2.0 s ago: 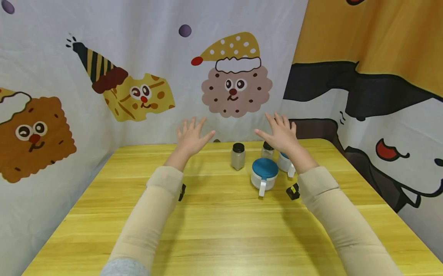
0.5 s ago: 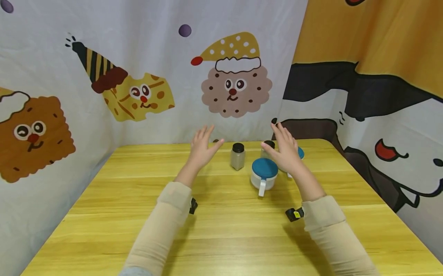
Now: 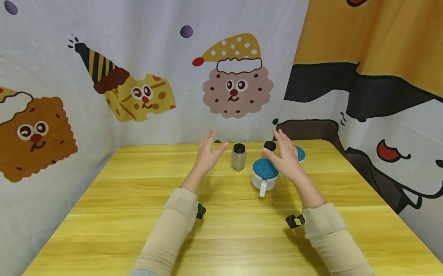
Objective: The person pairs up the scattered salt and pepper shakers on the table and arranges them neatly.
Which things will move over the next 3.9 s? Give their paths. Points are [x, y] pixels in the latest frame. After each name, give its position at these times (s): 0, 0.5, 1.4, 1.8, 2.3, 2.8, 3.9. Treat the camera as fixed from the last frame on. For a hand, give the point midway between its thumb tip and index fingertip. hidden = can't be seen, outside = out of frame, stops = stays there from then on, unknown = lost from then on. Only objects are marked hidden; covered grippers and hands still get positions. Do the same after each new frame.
left hand: [223, 136] [229, 141] [233, 141] [234, 144] [235, 145] unknown
right hand: [270, 139] [272, 144] [276, 154] [277, 158] [272, 163] [272, 166] [271, 168]

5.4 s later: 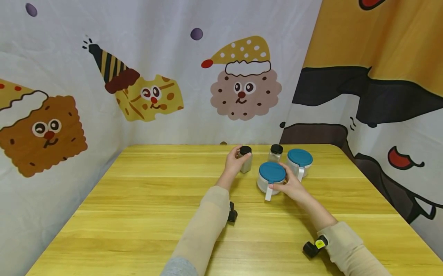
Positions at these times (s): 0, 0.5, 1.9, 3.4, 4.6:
glass shaker with black cap: [245, 159] [246, 159] [244, 160] [244, 160] [238, 166]
left hand: [248, 149] [248, 149] [247, 148] [247, 149] [241, 156]

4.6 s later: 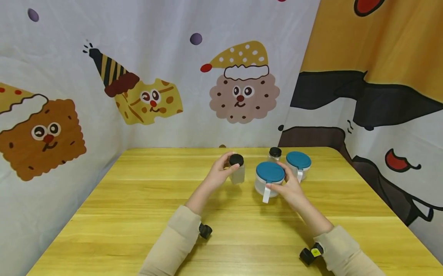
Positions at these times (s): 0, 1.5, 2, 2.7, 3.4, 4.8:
glass shaker with black cap: [237, 169] [223, 175] [217, 176] [206, 180] [199, 184] [186, 191]
white seasoning pot with blue lid: [269, 179] [264, 182] [261, 182] [252, 184] [243, 186] [225, 191]
left hand: [240, 159] [226, 166] [218, 167] [208, 170] [200, 174] [187, 182]
right hand: [275, 173] [269, 176] [266, 177] [256, 178] [247, 180] [228, 185]

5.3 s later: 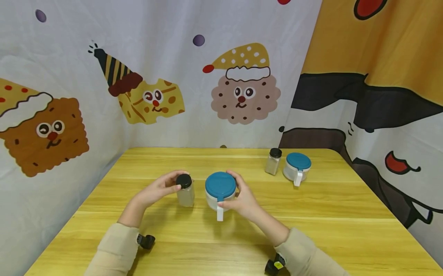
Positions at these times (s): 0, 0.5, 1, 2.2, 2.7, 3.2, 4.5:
glass shaker with black cap: [185, 190] [181, 191] [179, 193] [177, 196] [177, 196] [177, 197] hidden
white seasoning pot with blue lid: [221, 192] [216, 194] [213, 195] [207, 198] [207, 198] [205, 200] hidden
left hand: [186, 182] [181, 182] [179, 185] [178, 188] stops
right hand: [224, 186] [219, 189] [216, 190] [209, 193] stops

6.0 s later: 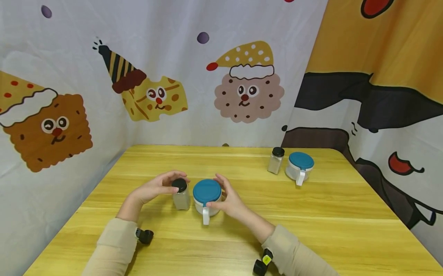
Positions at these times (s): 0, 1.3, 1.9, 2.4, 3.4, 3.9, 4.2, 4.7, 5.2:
left hand: [183, 183] [184, 170] [190, 169] [196, 167] [211, 164] [219, 162] [224, 160] [232, 158] [238, 158]
right hand: [212, 188] [223, 180] [234, 177] [245, 175] [265, 173] [274, 172] [279, 169] [284, 167] [290, 163]

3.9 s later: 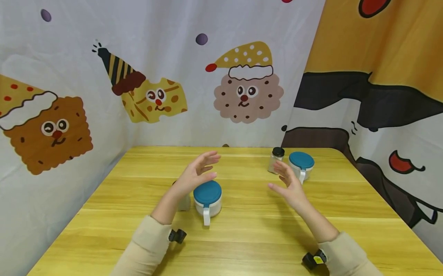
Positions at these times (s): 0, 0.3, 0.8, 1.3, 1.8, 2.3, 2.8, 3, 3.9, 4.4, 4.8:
left hand: [218, 162] [223, 160] [232, 158] [238, 158] [246, 159] [254, 158] [260, 157] [263, 156] [272, 153] [274, 150] [274, 149]
right hand: [274, 172] [279, 169] [284, 167] [290, 162] [293, 161] [297, 159] [301, 157] [302, 157] [310, 154] stops

